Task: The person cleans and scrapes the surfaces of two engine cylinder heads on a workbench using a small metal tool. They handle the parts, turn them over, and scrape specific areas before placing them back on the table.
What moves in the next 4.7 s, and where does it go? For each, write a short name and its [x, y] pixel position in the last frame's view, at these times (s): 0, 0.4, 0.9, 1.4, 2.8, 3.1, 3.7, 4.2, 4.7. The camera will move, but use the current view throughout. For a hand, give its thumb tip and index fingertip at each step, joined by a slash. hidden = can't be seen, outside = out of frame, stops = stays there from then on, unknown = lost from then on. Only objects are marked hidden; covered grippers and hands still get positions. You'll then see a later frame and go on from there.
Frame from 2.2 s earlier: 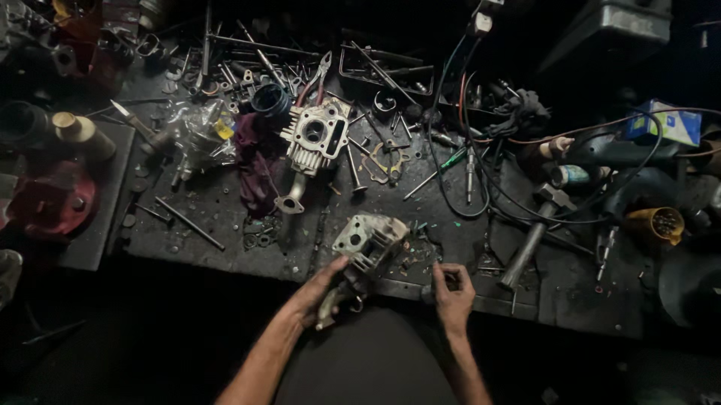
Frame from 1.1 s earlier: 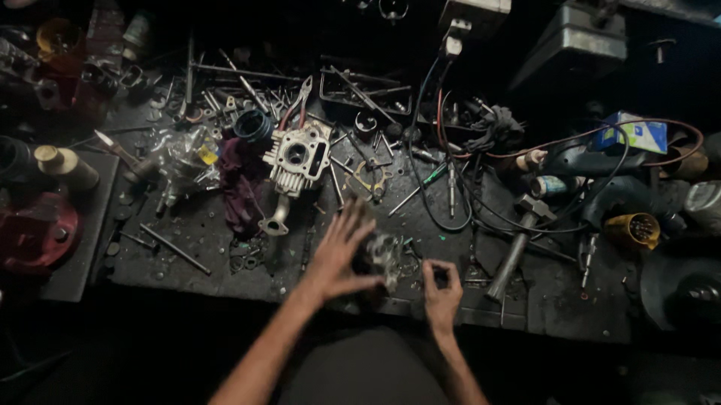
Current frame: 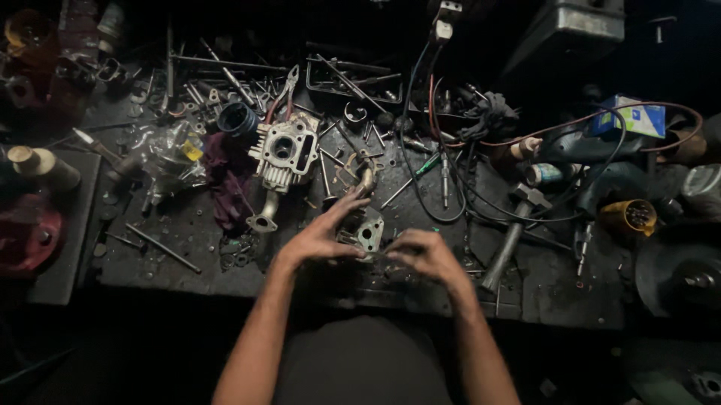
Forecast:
grimy grey cylinder head with pipe: [360, 232] [359, 232] [356, 227] [353, 226] [372, 249] stops
small metal scraper blade: [383, 254] [391, 241] [395, 239] hidden [389, 265] [389, 257] [400, 249] stops
left hand: [361, 258]/[369, 200] [359, 258]/[364, 195] [359, 256]/[354, 191] [356, 250]/[328, 172] [381, 218]/[385, 202] stops
right hand: [390, 257]/[389, 248] [399, 239]/[397, 234] [401, 242]/[398, 234] [489, 198]/[478, 179] [389, 269]/[397, 265] [392, 262]/[400, 259] stops

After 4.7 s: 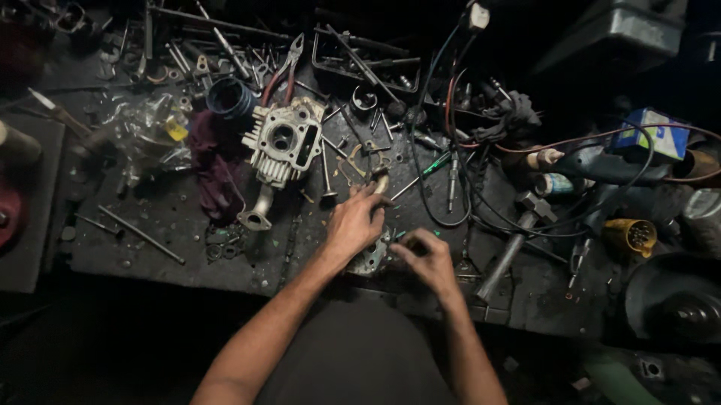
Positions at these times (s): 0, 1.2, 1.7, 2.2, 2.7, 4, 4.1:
small metal scraper blade: [392, 243] [385, 254] [377, 245] [370, 253] stops
right hand: [391, 258]/[397, 253] [381, 258]/[388, 251] [379, 253]/[384, 247] [376, 252]/[384, 249] [381, 249]/[386, 249] [375, 253]/[382, 249] [373, 258]/[379, 253]

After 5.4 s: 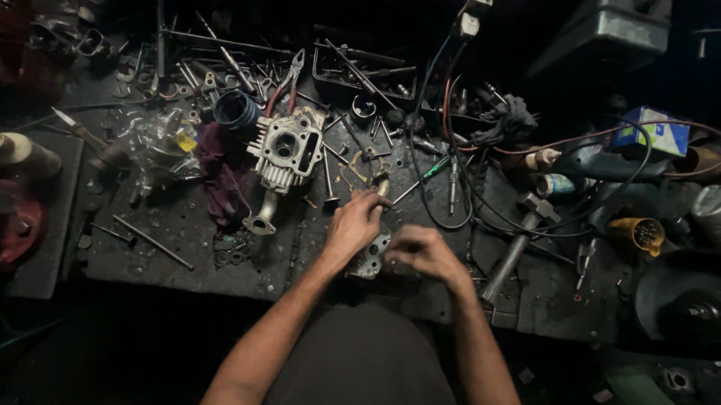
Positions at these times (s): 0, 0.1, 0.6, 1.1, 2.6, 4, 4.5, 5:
grimy grey cylinder head with pipe: [367, 252] [369, 249] [369, 250] [370, 249] [365, 252] [312, 219] [312, 227] [362, 259]
small metal scraper blade: [384, 255] [385, 267] [383, 266] [386, 275] [383, 255] [406, 233] [407, 236] [428, 227]
left hand: [379, 208]/[387, 200] [379, 208]/[386, 201] [379, 205]/[385, 199] [378, 207]/[386, 200] [378, 210]/[385, 203] [331, 244]/[286, 202] [324, 247]/[289, 204] [330, 239]/[367, 244]
right hand: [387, 261]/[387, 252] [388, 267]/[386, 258] [387, 271]/[386, 263] [388, 278]/[388, 269] [383, 263]/[385, 254] [406, 238]/[411, 232] [407, 240]/[413, 234] [420, 234]/[419, 221]

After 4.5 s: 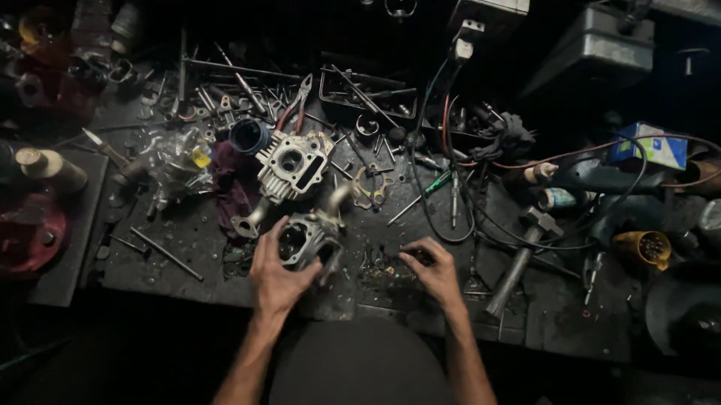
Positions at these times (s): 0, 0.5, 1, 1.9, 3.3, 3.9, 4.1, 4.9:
grimy grey cylinder head with pipe: [309, 243] [359, 275] [381, 211] [394, 190] [375, 234] [373, 240] [374, 240] [370, 256]
small metal scraper blade: [402, 251] [424, 242] [428, 241] [435, 239] [387, 260] [381, 266] [382, 266] [396, 259]
left hand: [317, 261]/[283, 219] [323, 254]/[360, 258] [345, 202]/[342, 193] [348, 268]/[349, 245] [353, 227]/[357, 204] [348, 231]/[354, 211] [349, 231]/[356, 211] [373, 211]/[364, 184]
right hand: [403, 254]/[407, 248] [416, 249]/[416, 236] [403, 216]/[406, 202] [425, 240]/[428, 235] [394, 265]/[395, 254] [392, 262]/[392, 252] [391, 266]/[392, 256] [404, 260]/[396, 245]

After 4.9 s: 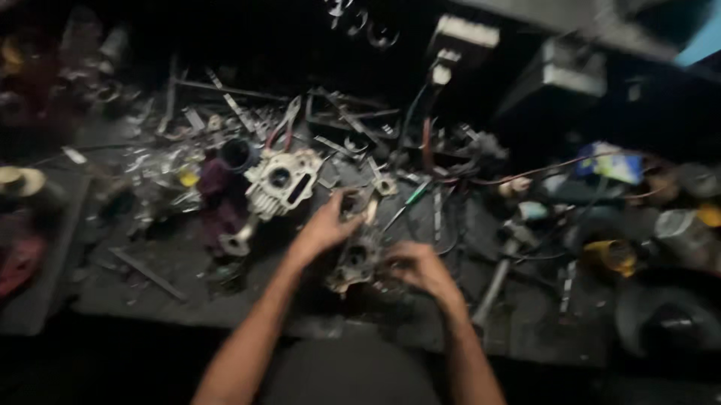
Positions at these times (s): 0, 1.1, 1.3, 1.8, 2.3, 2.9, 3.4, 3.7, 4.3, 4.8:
grimy grey cylinder head with pipe: [357, 260] [345, 293] [346, 293] [347, 294] [347, 294] [342, 297] [345, 301] [349, 299] [338, 299] [334, 293]
small metal scraper blade: [384, 262] [368, 279] [368, 290] [364, 271] [364, 279] [371, 288] [370, 278] [370, 282] [364, 295] [363, 298]
left hand: [362, 215]/[352, 188] [305, 320]/[278, 295] [315, 325]/[287, 287] [316, 322]/[298, 294] [314, 322]/[301, 301] [309, 324]/[298, 302] [310, 324]/[298, 298] [315, 320]/[304, 297] [299, 318]/[293, 297] [295, 311]/[288, 284]
right hand: [392, 263]/[385, 248] [374, 283]/[370, 271] [374, 297]/[370, 285] [378, 283]/[366, 275] [375, 287]/[370, 281] [376, 287]/[377, 277] [379, 280]/[380, 269] [379, 289]/[376, 280] [370, 303]/[367, 293] [372, 290]/[369, 279]

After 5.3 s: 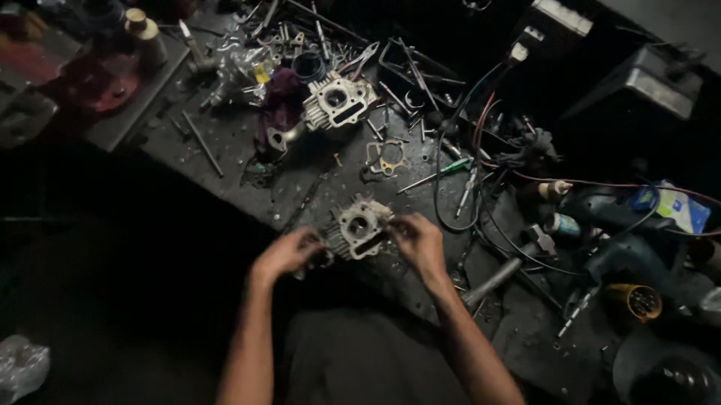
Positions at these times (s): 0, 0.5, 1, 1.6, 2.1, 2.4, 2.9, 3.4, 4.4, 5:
small metal scraper blade: [385, 224] [399, 224] [390, 236] [383, 242] [378, 236] [369, 244] [373, 228] [366, 231] [375, 242] [386, 240]
left hand: [321, 247]/[318, 241] [329, 258]/[323, 247] [337, 254]/[326, 226] [321, 214]/[324, 208] [367, 193]/[371, 182] [379, 210]/[386, 200] [349, 189]/[348, 181] [352, 186]/[351, 181] [326, 194]/[322, 190] [358, 178]/[356, 173]
right hand: [389, 240]/[389, 228] [407, 241]/[399, 225] [397, 241]/[396, 230] [387, 237]/[391, 229] [376, 247]/[377, 237] [368, 251]/[371, 242] [380, 229]/[383, 218] [369, 231]/[370, 222] [377, 252]/[378, 241] [390, 247]/[386, 238]

